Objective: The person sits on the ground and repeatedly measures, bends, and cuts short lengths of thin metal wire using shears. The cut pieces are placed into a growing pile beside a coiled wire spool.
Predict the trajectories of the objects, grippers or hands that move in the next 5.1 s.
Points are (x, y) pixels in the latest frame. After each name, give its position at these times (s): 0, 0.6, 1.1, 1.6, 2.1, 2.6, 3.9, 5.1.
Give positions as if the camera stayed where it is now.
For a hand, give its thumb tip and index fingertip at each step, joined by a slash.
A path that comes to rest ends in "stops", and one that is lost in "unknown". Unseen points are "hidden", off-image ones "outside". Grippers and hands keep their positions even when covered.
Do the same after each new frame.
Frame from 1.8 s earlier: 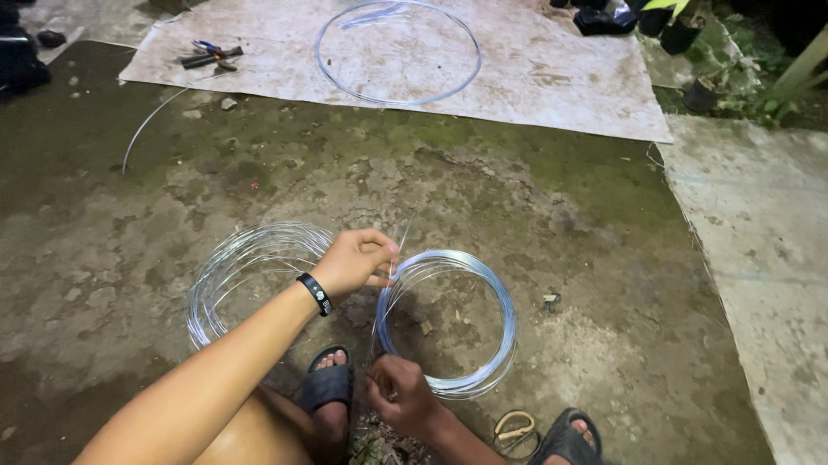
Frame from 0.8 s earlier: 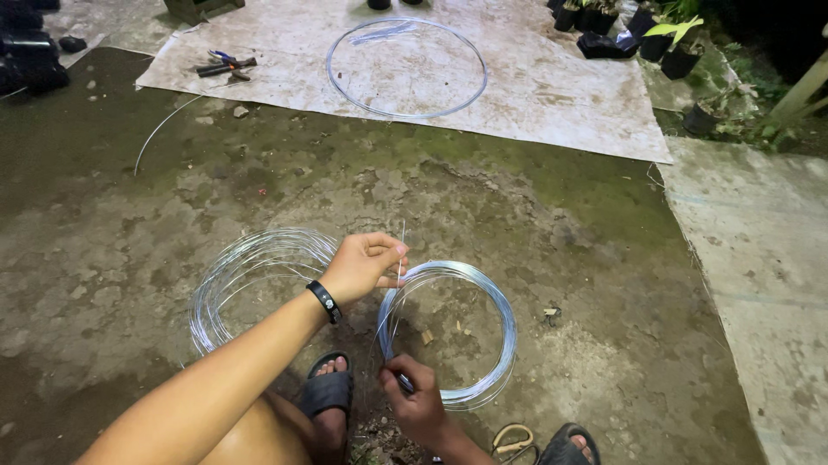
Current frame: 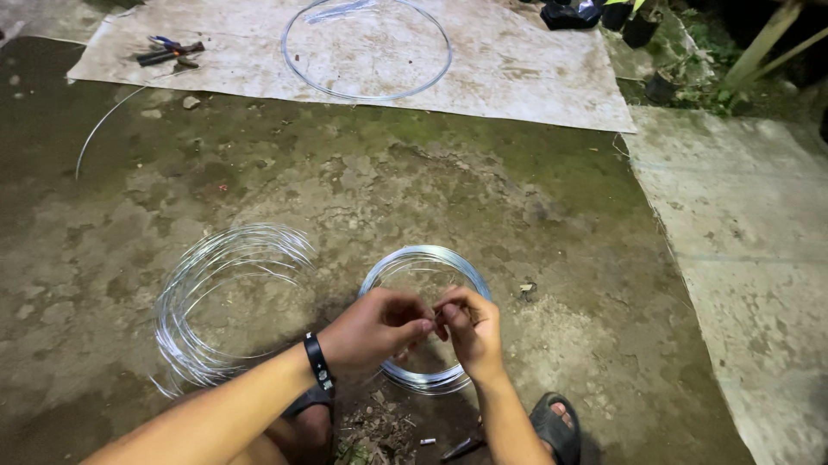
left hand: (429, 326)/(430, 333) (427, 327)/(420, 333) (425, 314)/(418, 322) (424, 310)/(419, 316) (425, 314)/(421, 318) (427, 316)/(423, 319) (424, 309)/(419, 314) (423, 308)/(420, 314)
right hand: (449, 306)/(440, 308) (437, 316)/(439, 321) (430, 313)/(433, 316) (434, 308)/(433, 311) (434, 312)/(436, 314) (439, 310)/(437, 315) (444, 307)/(437, 305) (438, 310)/(433, 304)

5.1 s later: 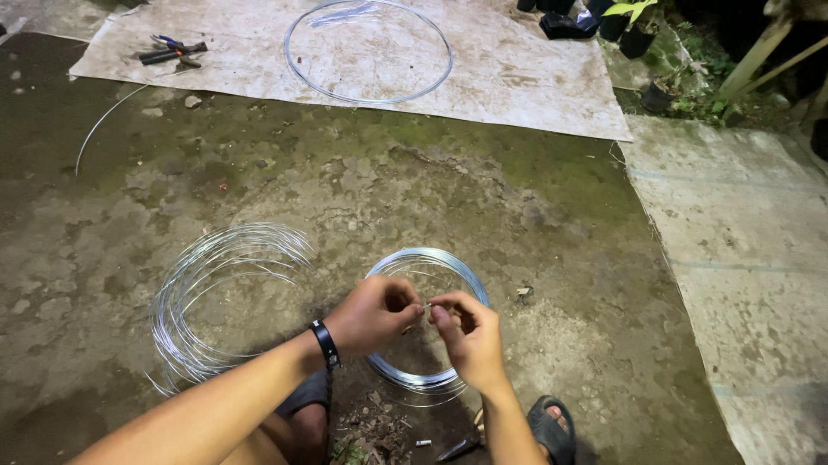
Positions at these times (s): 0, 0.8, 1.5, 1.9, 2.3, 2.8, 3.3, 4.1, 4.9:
thin metal wire length: (426, 307) (427, 318) (442, 301) (439, 312) (437, 318) (447, 313) (449, 308) stops
left hand: (420, 309)/(417, 315) (424, 321)/(417, 325) (412, 306)/(407, 311) (417, 312)/(412, 314) (436, 325)/(433, 322) (427, 315)/(428, 316) (431, 307)/(426, 308) (434, 310)/(432, 311) (436, 305)/(433, 305)
right hand: (434, 311)/(430, 305) (434, 317)/(436, 323) (508, 294)/(506, 300) (507, 301)/(500, 286) (437, 324)/(440, 334) (472, 316)/(474, 327) (483, 319)/(485, 330) (458, 310)/(461, 317) (471, 310)/(473, 321)

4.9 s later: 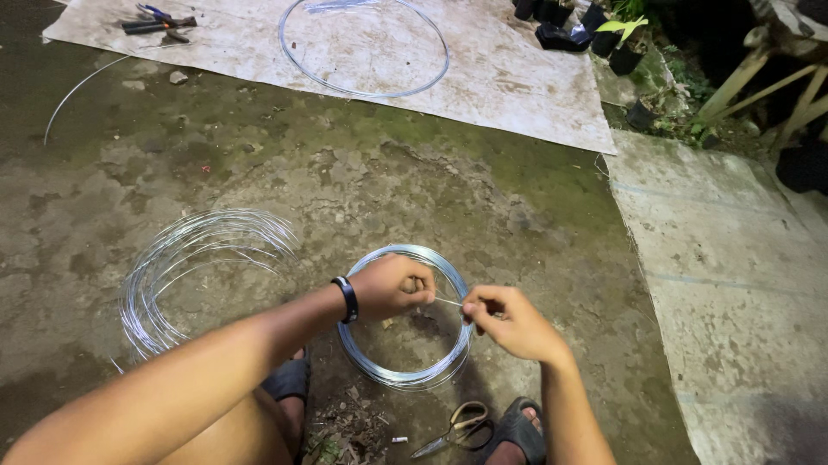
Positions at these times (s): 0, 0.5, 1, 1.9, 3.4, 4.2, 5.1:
thin metal wire length: (446, 301) (444, 304) (448, 299) (449, 295) (424, 261) stops
left hand: (431, 299)/(427, 299) (433, 306)/(430, 304) (428, 296)/(425, 294) (428, 291)/(425, 287) (422, 259)/(424, 261) stops
right hand: (466, 307)/(466, 317) (456, 308)/(457, 316) (473, 307)/(475, 318) (477, 307)/(477, 319) (437, 294)/(433, 298) (437, 285)/(430, 281) (425, 289)/(420, 290)

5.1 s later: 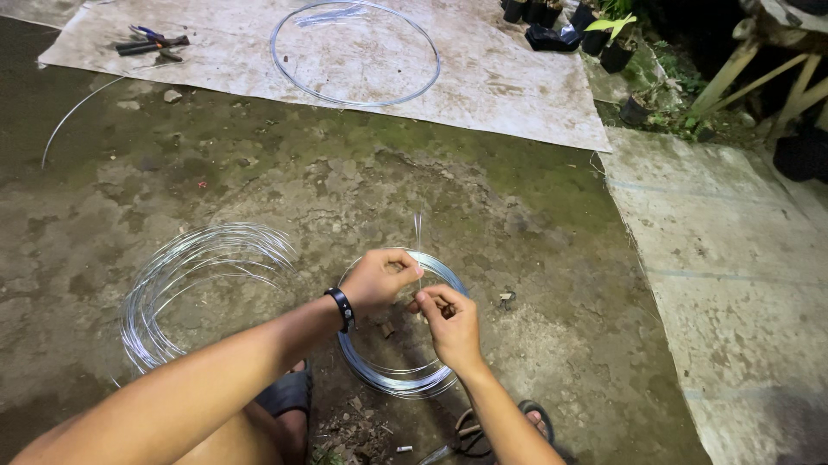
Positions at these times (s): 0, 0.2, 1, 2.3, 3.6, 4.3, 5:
thin metal wire length: (419, 264) (411, 255) (420, 257) (413, 278) (412, 282) (414, 282) (423, 283)
left hand: (419, 271)/(417, 275) (410, 252)/(411, 256) (419, 260)/(419, 263) (418, 272)/(419, 274) (419, 276)/(418, 280) (419, 277)/(421, 279) (416, 288)/(418, 291)
right hand: (418, 296)/(414, 297) (412, 313)/(407, 312) (395, 324)/(392, 318) (382, 331)/(380, 329) (374, 337)/(369, 336) (374, 337)/(371, 335) (392, 352)/(383, 333)

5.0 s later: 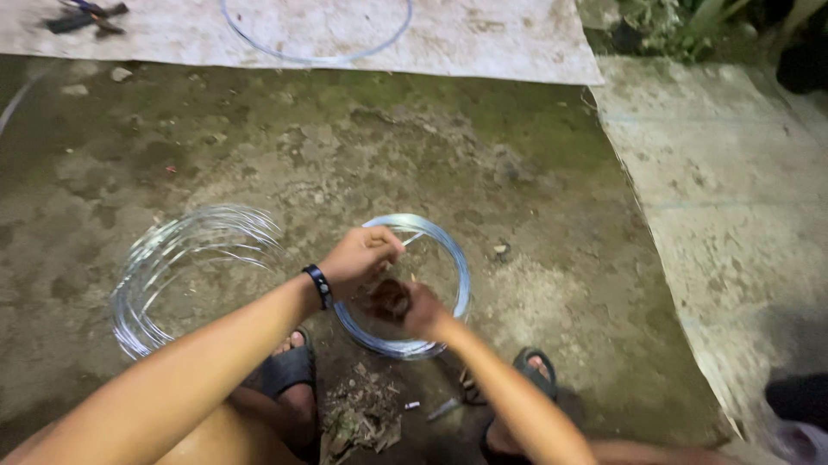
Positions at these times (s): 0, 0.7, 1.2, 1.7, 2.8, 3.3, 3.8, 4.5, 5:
large metal shears: (463, 393) (461, 397) (460, 400) (460, 391) (386, 284) stops
thin metal wire length: (405, 244) (386, 240) (383, 241) (383, 240) (401, 255) (401, 261) stops
left hand: (397, 250)/(400, 252) (379, 247)/(380, 249) (376, 246)/(379, 248) (380, 245)/(382, 245) (394, 258)/(393, 261) (395, 265)/(395, 270) stops
right hand: (381, 317)/(370, 299) (481, 398)/(463, 384) (479, 397)/(462, 387) (484, 399)/(465, 374) (405, 288)/(393, 279) (405, 287)/(395, 280) (406, 287)/(394, 282) (407, 285)/(394, 285) (414, 288)/(394, 263)

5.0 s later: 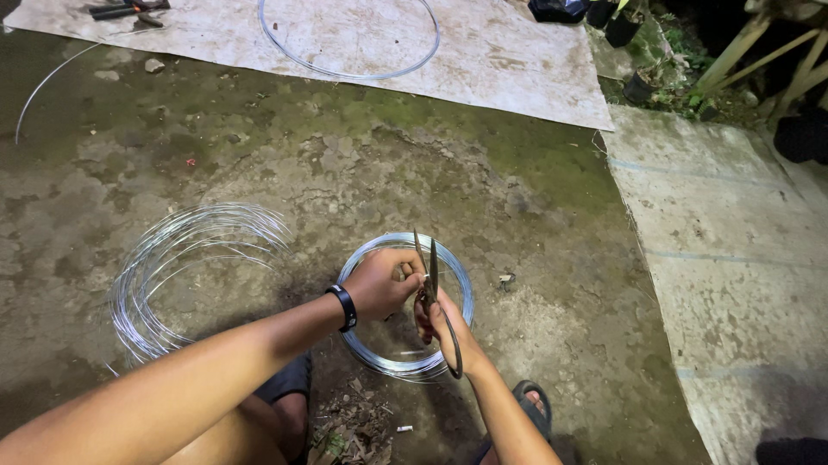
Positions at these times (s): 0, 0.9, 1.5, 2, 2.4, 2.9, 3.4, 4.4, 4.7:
large metal shears: (432, 297) (431, 297) (433, 296) (446, 296) (459, 284) (457, 283) (458, 284) (461, 284) (484, 274)
thin metal wire length: (424, 278) (424, 279) (427, 281) (431, 277) (431, 283) (429, 283) (428, 279) (430, 278) (412, 261)
left hand: (420, 278)/(418, 281) (420, 278)/(417, 283) (425, 279)/(422, 283) (423, 276)/(419, 281) (430, 286)/(425, 285) (427, 284)/(420, 285) (426, 282)/(421, 283) (426, 277)/(420, 279) (408, 260)/(404, 262)
right hand: (435, 304)/(413, 277) (417, 319)/(412, 303) (419, 310)/(416, 299) (430, 294)/(422, 289) (436, 284)/(434, 290) (434, 283)/(435, 285) (434, 279)/(435, 283) (436, 281)/(435, 285) (463, 275)/(465, 276)

